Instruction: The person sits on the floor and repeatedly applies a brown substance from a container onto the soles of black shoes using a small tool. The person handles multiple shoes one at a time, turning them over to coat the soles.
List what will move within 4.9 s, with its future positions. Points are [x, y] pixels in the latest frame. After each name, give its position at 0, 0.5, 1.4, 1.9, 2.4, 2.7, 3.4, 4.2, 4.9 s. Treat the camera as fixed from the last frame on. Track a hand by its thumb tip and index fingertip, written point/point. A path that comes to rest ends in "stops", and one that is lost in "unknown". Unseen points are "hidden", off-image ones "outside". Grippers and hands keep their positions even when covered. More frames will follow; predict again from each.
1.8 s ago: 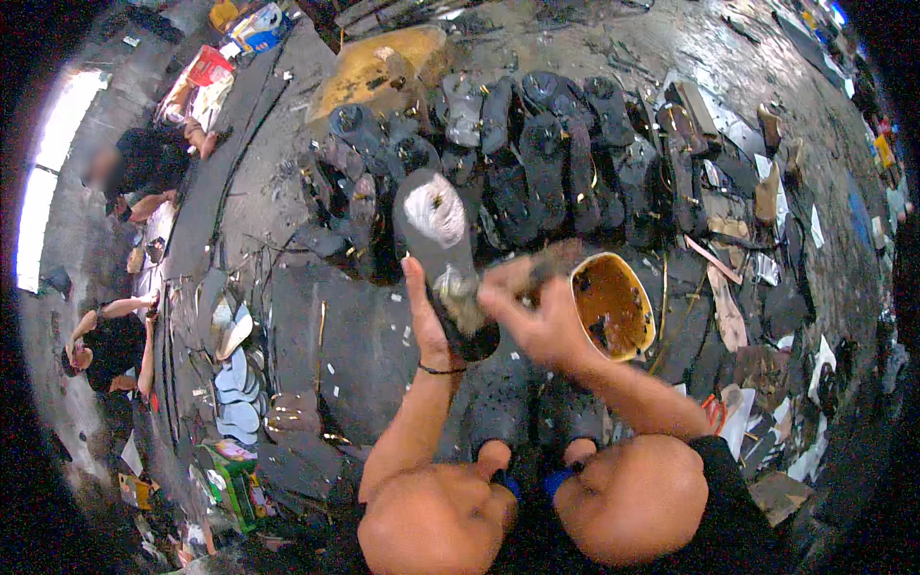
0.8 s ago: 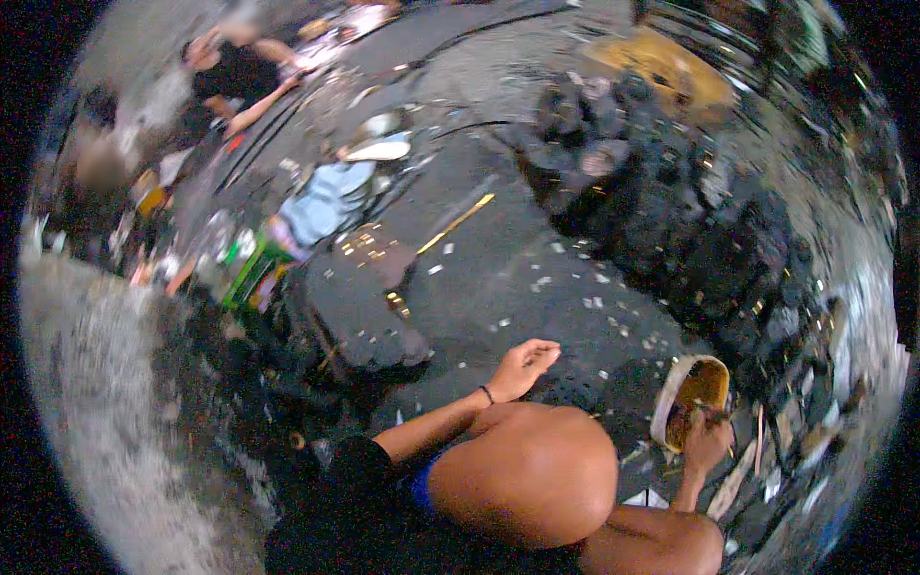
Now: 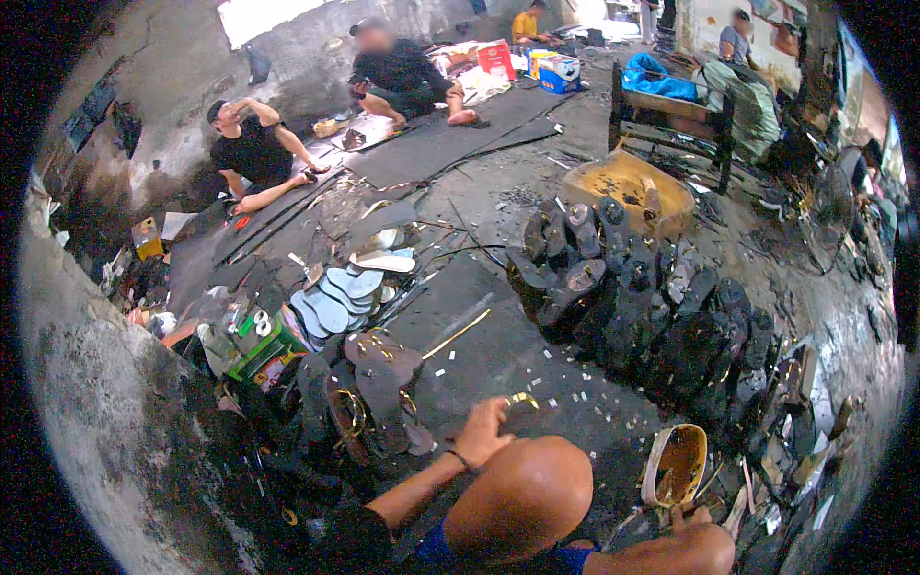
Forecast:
wooden-handled glue brush: [687, 509] [685, 405] [662, 409] [656, 394] [641, 406] [625, 410] [703, 474] [696, 505] [682, 499]
dark flip-flop with gold straps: [506, 417] [568, 437] [577, 433] [609, 350] [602, 354] [603, 378] [544, 268] stops
dark flip-flop with gold straps: hidden hidden hidden hidden hidden hidden [389, 384] [471, 437] [540, 445]
left hand: [511, 437]/[505, 402] [574, 386]/[593, 397] [591, 391]/[594, 397] [595, 338]/[626, 363] [596, 338]/[625, 358] [588, 361]/[606, 375] [492, 393]/[487, 387] [487, 439]/[468, 420] [570, 474]/[577, 445]
right hand: [674, 512]/[691, 508] [664, 406]/[673, 397] [650, 407]/[650, 405] [635, 395]/[647, 393] [634, 398]/[641, 394] [613, 406]/[620, 401] [703, 467]/[708, 466] [682, 508]/[692, 509] [672, 499]/[680, 494]

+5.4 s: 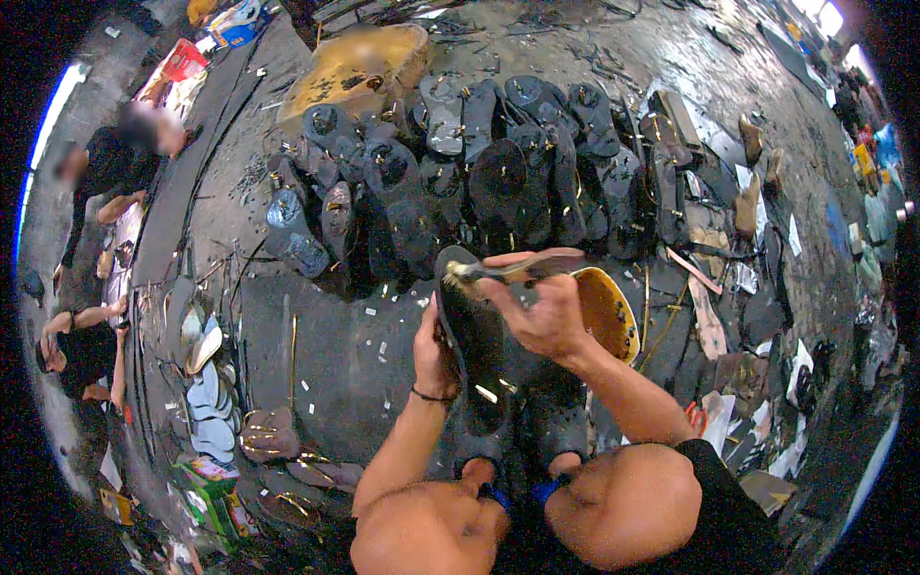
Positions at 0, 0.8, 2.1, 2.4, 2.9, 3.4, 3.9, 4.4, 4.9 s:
wooden-handled glue brush: [515, 269] [512, 296] [533, 268] [559, 280] [664, 306] [634, 307] [675, 321] [617, 285] [665, 335]
dark flip-flop with gold straps: [471, 342] [452, 326] [406, 265] [462, 239] hidden hidden hidden hidden hidden
dark flip-flop with gold straps: [270, 425] [270, 425] [270, 425] [270, 425] [270, 425] [270, 425] [268, 430] [392, 389] [409, 332]
dark flip-flop with gold straps: [267, 444] [267, 444] [267, 444] [267, 444] [267, 444] [267, 444] [264, 454] [424, 403] [457, 392]
left hand: [428, 294]/[458, 280] [416, 309]/[448, 302] [375, 278]/[429, 264] [429, 240]/[464, 232] [402, 324]/[425, 313] [293, 427]/[287, 429] [263, 416]/[256, 433] [410, 387]/[402, 372] [443, 371]/[442, 348]
right hand: [484, 290]/[488, 272] [485, 302]/[484, 291] [496, 286]/[502, 279] [527, 305]/[532, 293] [645, 306]/[648, 299] [617, 305]/[624, 295] [650, 321]/[657, 315] [611, 293]/[630, 286] [644, 354]/[654, 345]

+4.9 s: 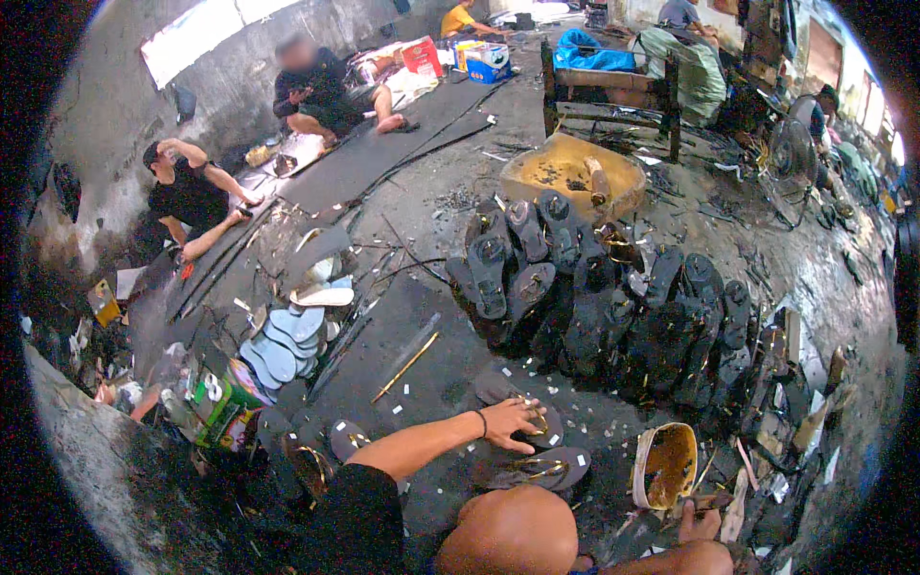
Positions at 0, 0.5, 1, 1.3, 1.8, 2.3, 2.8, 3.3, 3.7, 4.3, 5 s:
wooden-handled glue brush: [701, 503] [681, 520] [696, 476] [691, 432] [642, 407] [632, 409] [628, 399] [669, 389] [628, 406] [720, 316] [680, 493]
dark flip-flop with gold straps: [520, 407] [515, 417] [520, 425] [527, 417] [572, 420] [556, 426] [564, 345] [585, 361] [574, 363] [699, 280] [699, 280]
dark flip-flop with gold straps: [535, 470] [535, 470] [535, 470] [535, 470] [535, 470] [535, 470] [535, 470] [535, 470] [535, 470] [539, 470] [557, 457]
left hand: [528, 450]/[535, 434] [523, 447]/[526, 434] [518, 457]/[543, 434] [546, 424]/[555, 407] [576, 384]/[594, 387] [562, 396]/[583, 405] [563, 348]/[590, 360] [583, 339]/[614, 358] [574, 348]/[622, 370] [517, 482]/[511, 470] [569, 483]/[572, 443]
right hand: [678, 513]/[689, 510] [670, 530]/[676, 529] [691, 476]/[686, 475] [683, 435]/[681, 429] [629, 400]/[639, 390] [630, 406]/[625, 400] [618, 403]/[620, 393] [641, 398]/[642, 392] [621, 411]/[621, 409] [710, 302]/[703, 316] [673, 495]/[683, 495]

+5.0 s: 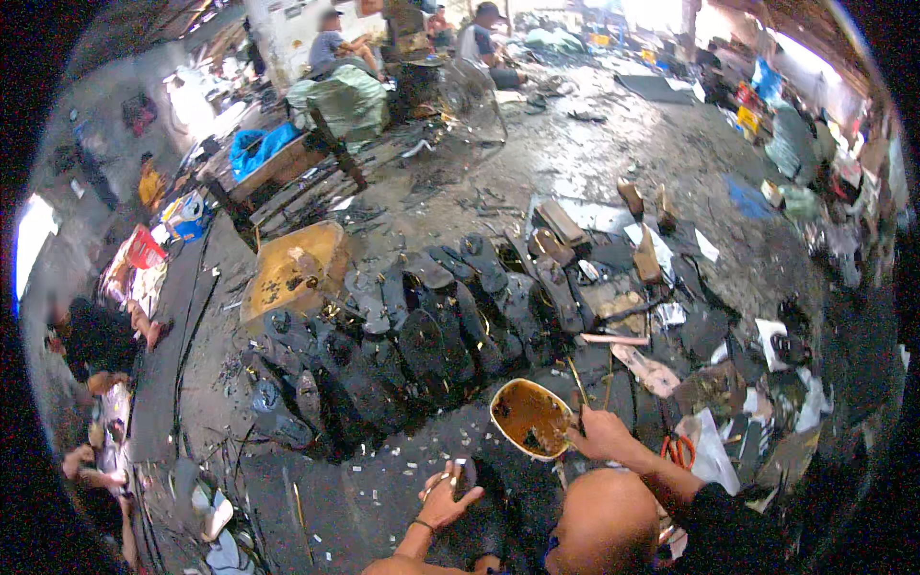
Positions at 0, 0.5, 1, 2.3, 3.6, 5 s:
wooden-handled glue brush: [575, 421] [511, 394] [436, 408] [434, 437] [483, 446] [491, 271]
dark flip-flop with gold straps: [457, 486] [435, 470] [433, 456] [391, 415] [416, 397] hidden
left hand: [483, 495]/[457, 466] [407, 442]/[426, 434] [390, 443]/[417, 428] [372, 423]/[407, 411] [377, 407]/[412, 395] [423, 561]/[409, 550]
right hand: [569, 429]/[581, 418] [488, 419]/[488, 399] [424, 419]/[423, 407] [415, 458]/[416, 443] [468, 458]/[467, 450] [483, 292]/[485, 284]

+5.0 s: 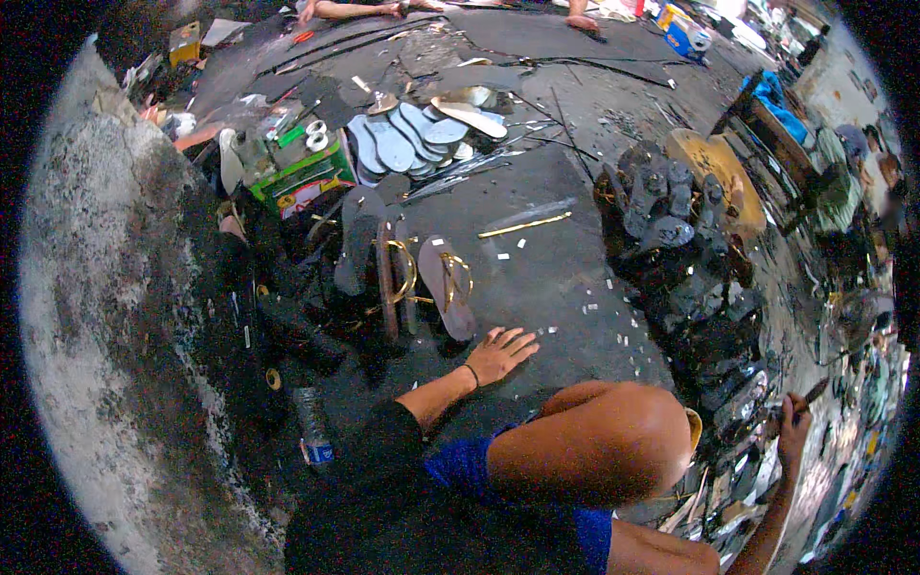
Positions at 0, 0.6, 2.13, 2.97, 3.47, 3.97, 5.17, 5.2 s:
wooden-handled glue brush: [798, 405] [748, 401] [749, 404] [750, 448] [667, 465] [743, 428] [718, 401] [716, 394]
dark flip-flop with gold straps: hidden hidden [319, 286] [614, 395] [606, 398] [640, 387] [655, 369] [655, 365]
bunch of dark gold-strapped flip-flops: [379, 266] [387, 266] [539, 264] stops
left hand: [520, 356]/[538, 343] [359, 240]/[359, 214] [341, 269]/[304, 262] [615, 380]/[627, 366] [600, 420]/[610, 397] [686, 358]/[685, 377] [664, 344]/[655, 368] [673, 335]/[664, 360]
right hand: [787, 402]/[786, 400] [736, 413]/[745, 406] [732, 409]/[740, 409] [741, 435]/[735, 441] [673, 453]/[675, 459] [733, 426]/[737, 424] [718, 393]/[715, 387] [714, 387]/[712, 382]

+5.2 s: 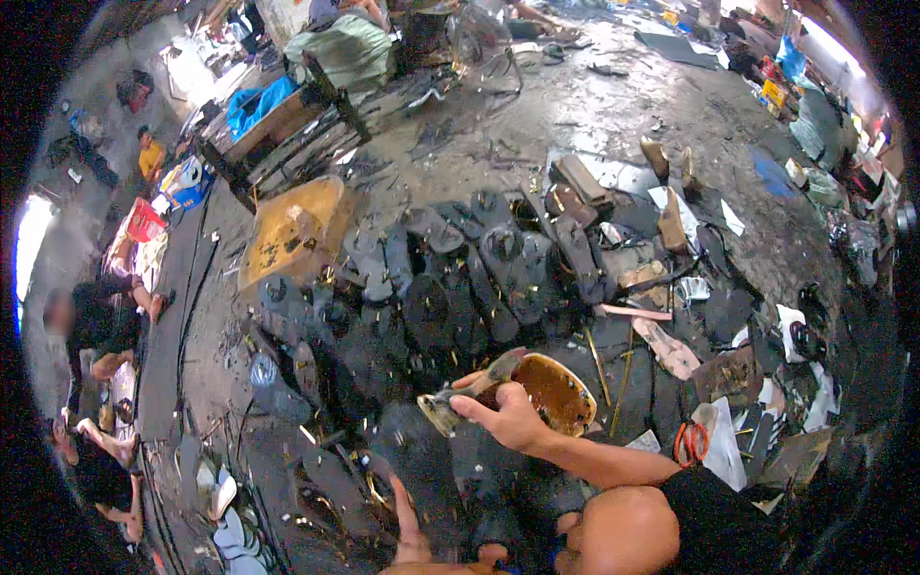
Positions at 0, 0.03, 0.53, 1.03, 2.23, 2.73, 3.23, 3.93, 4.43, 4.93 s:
wooden-handled glue brush: [471, 390] [459, 395] [437, 374] [420, 423] [554, 369] [569, 401] [454, 406] [482, 376] [426, 434] [461, 380]
dark flip-flop with gold straps: [420, 467] [413, 470] [387, 401] [378, 404] [561, 257] stops
dark flip-flop with gold straps: hidden hidden hidden hidden [442, 517] [473, 481] [461, 459] [451, 490] [388, 400] [380, 402]
left hand: [389, 461]/[429, 447] [378, 455]/[419, 438] [360, 404]/[407, 387] [360, 412]/[409, 401] [456, 536]/[427, 521] [478, 473]/[474, 452] [411, 432]/[432, 417] [417, 488]/[460, 477] [371, 417]/[419, 401] [344, 413]/[381, 392]
right hand: [455, 401]/[454, 391] [444, 410]/[445, 398] [416, 420]/[418, 405] [422, 438]/[423, 426] [555, 371]/[562, 363] [561, 425]/[564, 415] [442, 407]/[442, 394] [477, 373]/[464, 372] [421, 445]/[419, 432] [438, 405]/[439, 392]

